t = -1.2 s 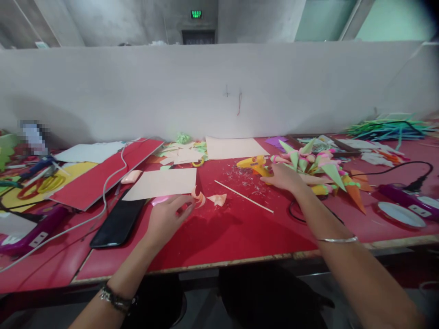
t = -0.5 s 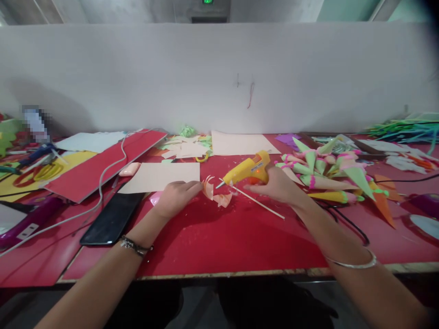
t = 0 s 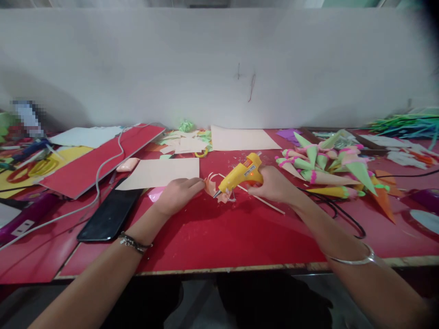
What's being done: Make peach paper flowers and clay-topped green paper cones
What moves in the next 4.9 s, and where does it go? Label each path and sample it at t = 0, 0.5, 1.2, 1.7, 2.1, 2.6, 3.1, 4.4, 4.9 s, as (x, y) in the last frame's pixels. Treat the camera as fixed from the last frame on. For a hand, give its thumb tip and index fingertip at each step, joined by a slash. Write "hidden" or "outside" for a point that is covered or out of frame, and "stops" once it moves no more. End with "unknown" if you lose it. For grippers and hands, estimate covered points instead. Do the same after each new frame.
yellow hot glue gun: (243, 172) (243, 172) (244, 170) (245, 170) (245, 168) (261, 153) (266, 157) stops
curled peach paper petal piece: (210, 186) (210, 188) (211, 189) (211, 191) (211, 190) (211, 188) (200, 189) (200, 198) (202, 199)
curled peach paper petal piece: (225, 196) (225, 196) (225, 196) (225, 196) (225, 196) (225, 196) (225, 196) (219, 188) (222, 185)
left hand: (197, 188)/(201, 187) (199, 188)/(202, 188) (200, 189)/(204, 189) (201, 189)/(205, 188) (200, 190)/(204, 188) (199, 189)/(203, 187) (190, 194)/(191, 193) (190, 202)/(191, 201) (194, 205)/(194, 204)
right hand: (249, 187)/(252, 183) (249, 187)/(253, 183) (253, 184)/(257, 182) (254, 182)/(256, 181) (254, 180)/(255, 179) (260, 164)/(264, 159) (280, 148)/(283, 146) (224, 186)/(223, 186) (228, 184)/(231, 187)

